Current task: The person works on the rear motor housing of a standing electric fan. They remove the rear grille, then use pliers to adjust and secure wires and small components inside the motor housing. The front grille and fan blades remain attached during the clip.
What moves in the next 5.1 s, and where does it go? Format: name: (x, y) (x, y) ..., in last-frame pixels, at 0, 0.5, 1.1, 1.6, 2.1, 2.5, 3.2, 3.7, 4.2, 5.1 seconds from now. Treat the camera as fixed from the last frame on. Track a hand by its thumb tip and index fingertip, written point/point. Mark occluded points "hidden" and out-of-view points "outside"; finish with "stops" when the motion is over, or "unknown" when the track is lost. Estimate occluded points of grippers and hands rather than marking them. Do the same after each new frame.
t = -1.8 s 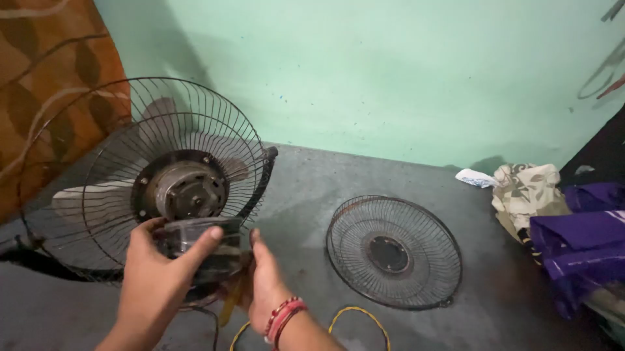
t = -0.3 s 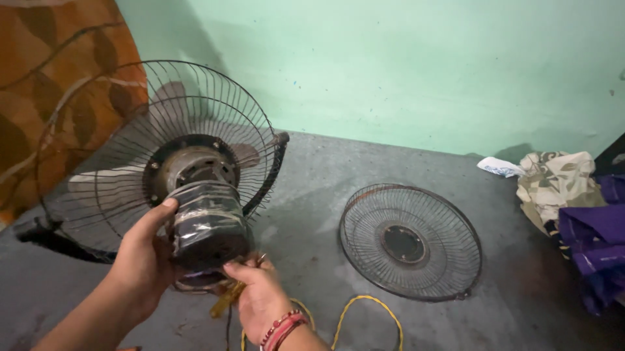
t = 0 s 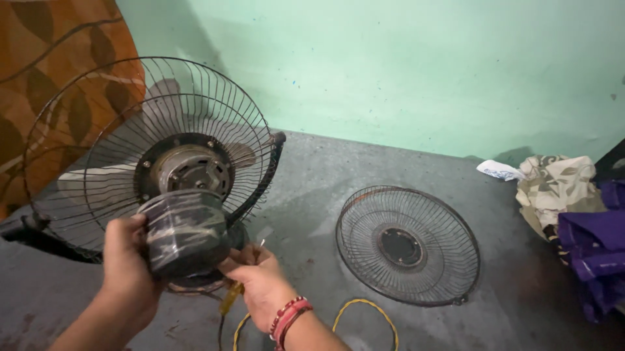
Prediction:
black taped motor cover: (186, 234) (199, 223) (217, 217) (212, 242) (219, 238) (222, 234) (236, 212) (213, 175) (225, 193) (207, 223)
yellow screwdriver: (237, 285) (225, 289) hidden hidden hidden hidden (282, 246) hidden hidden (239, 256)
left hand: (137, 218)/(172, 215) (172, 206)/(176, 213) (170, 200)/(177, 218) (204, 215)/(202, 226) (213, 217)/(213, 229) (209, 217)/(212, 229) (169, 154)/(168, 174) (212, 128)/(201, 147) (197, 182)/(197, 190) (190, 256)/(207, 245)
right hand: (220, 265)/(245, 261) (221, 273)/(220, 245) (208, 259)/(259, 232) (198, 281)/(253, 251) (202, 266)/(256, 239) (208, 265)/(261, 236) (240, 238)/(265, 211) (249, 189)/(258, 174) (222, 188)/(229, 173) (235, 202)/(215, 213)

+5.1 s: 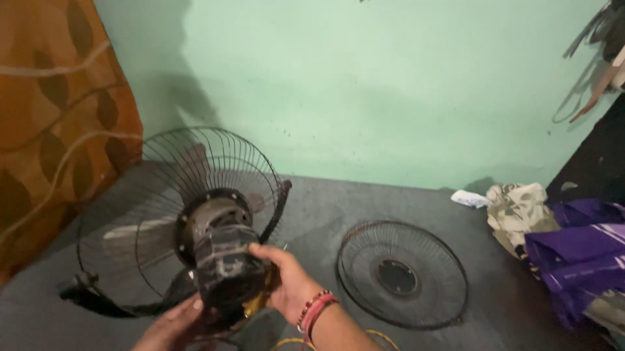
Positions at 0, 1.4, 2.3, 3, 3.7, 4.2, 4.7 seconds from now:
black taped motor cover: (230, 266) (211, 282) (224, 295) (222, 302) (236, 315) (230, 318) (228, 317)
yellow screwdriver: (260, 295) hidden (250, 328) (236, 347) outside (254, 340) (247, 297)
left hand: (203, 301)/(218, 289) (213, 321)/(219, 312) (207, 329)/(214, 326) (197, 337)/(199, 333) outside/(202, 349) (169, 317)/(196, 322) (246, 332)/(205, 299)
right hand: (256, 246)/(235, 257) (198, 283)/(240, 258) (236, 286)/(234, 278) (230, 303)/(224, 291) (246, 318)/(245, 298) (227, 348)/(250, 296) (241, 270)/(266, 254)

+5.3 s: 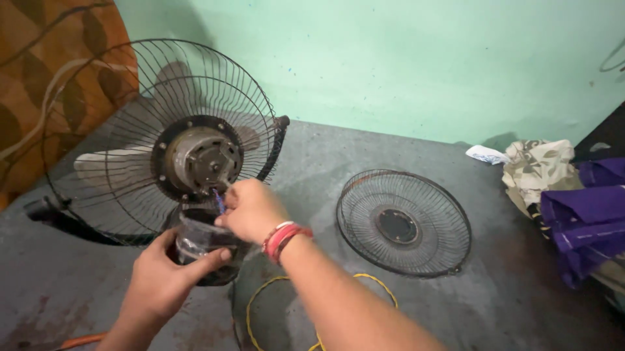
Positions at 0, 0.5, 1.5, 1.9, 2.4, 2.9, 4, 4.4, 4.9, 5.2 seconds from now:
black taped motor cover: (208, 249) (213, 239) (243, 243) (247, 236) (241, 234) stops
yellow screwdriver: (228, 185) (216, 169) (289, 180) (314, 183) (368, 234) (361, 231) (231, 150) (243, 132) (236, 121) (228, 128)
left hand: (221, 254)/(195, 238) (220, 243)/(209, 237) (217, 283)/(191, 268) (263, 226)/(243, 238) (375, 223)/(372, 236) (387, 232)/(382, 237) (210, 137)/(222, 117) (197, 144)/(201, 132) (197, 140)/(208, 129) (196, 146)/(204, 135)
right hand: (216, 220)/(231, 210) (207, 206)/(228, 196) (254, 214)/(275, 218) (305, 203)/(321, 205) (364, 207)/(359, 207) (364, 197)/(357, 205) (210, 152)/(223, 163) (217, 135)/(226, 150) (216, 142)/(231, 147) (219, 141)/(226, 140)

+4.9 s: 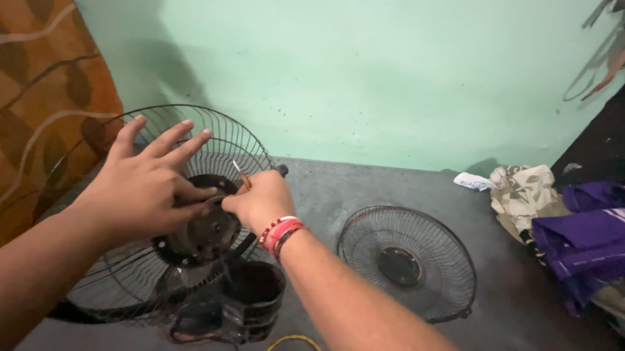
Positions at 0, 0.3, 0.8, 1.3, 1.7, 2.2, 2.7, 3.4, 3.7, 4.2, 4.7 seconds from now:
yellow screwdriver: (243, 178) (236, 188) (247, 180) (253, 178) (273, 185) (305, 321) outside outside outside outside hidden
large orange-handled pliers: hidden hidden hidden hidden hidden outside outside outside outside outside (420, 234)
left hand: (211, 209)/(219, 194) (207, 212)/(213, 198) (216, 216)/(206, 197) (221, 214)/(215, 192) (220, 207)/(204, 193) outside/(325, 337) outside outside outside outside (384, 218)/(403, 202)
right hand: (225, 204)/(241, 207) (231, 205)/(237, 203) (233, 203)/(241, 209) (236, 200)/(247, 206) (251, 185)/(266, 211) (307, 335)/(318, 343) outside outside outside outside (372, 205)/(349, 198)

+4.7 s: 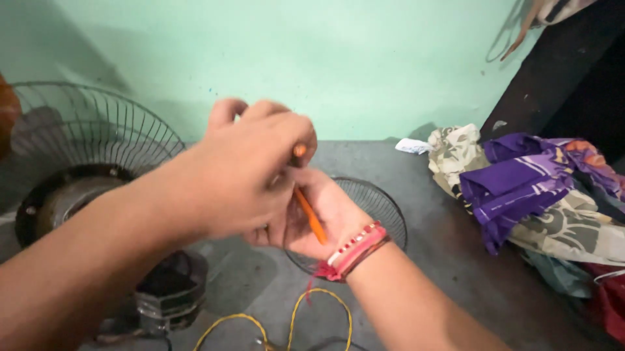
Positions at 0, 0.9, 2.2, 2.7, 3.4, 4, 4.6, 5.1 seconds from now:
large orange-handled pliers: (303, 195) (183, 209) (167, 221) (153, 211) (145, 216) (145, 214) (143, 202) (144, 200)
left hand: (279, 186)/(293, 167) (112, 203)/(117, 193) (117, 200)/(111, 192) (119, 201)/(119, 193) (123, 198)/(119, 192) (120, 199)/(126, 194) (117, 201)/(123, 192) (115, 198)/(119, 195)
right hand: (280, 177)/(259, 173) (185, 236)/(185, 234) (178, 219)/(170, 231) (183, 201)/(167, 218) (173, 213)/(148, 230) (175, 214)/(153, 231) (178, 201)/(153, 227) (172, 195)/(165, 218)

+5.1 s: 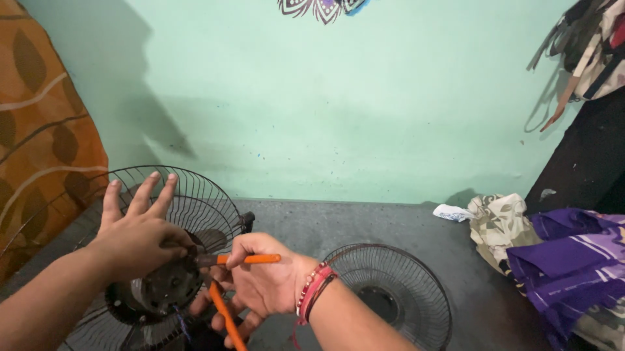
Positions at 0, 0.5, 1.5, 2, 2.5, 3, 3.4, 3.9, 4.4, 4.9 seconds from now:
large orange-handled pliers: (223, 276) (228, 276) (217, 282) (229, 276) (236, 260) (245, 276) (234, 279) (230, 282) (236, 280) (240, 278)
left hand: (184, 254)/(185, 250) (187, 253)/(189, 248) (176, 276)/(189, 249) (177, 276)/(188, 251) (173, 273)/(187, 247) (179, 279)/(186, 248) (175, 282)/(186, 247) (175, 250)/(188, 241) (184, 252)/(183, 242) (182, 253)/(183, 245)
right hand: (234, 259)/(226, 280) (232, 263)/(230, 277) (222, 303)/(229, 289) (210, 279)/(222, 289) (220, 304)/(229, 282) (228, 274)/(235, 283) (208, 287)/(218, 286) (214, 286)/(225, 282) (216, 267)/(220, 281) (220, 268)/(228, 278)

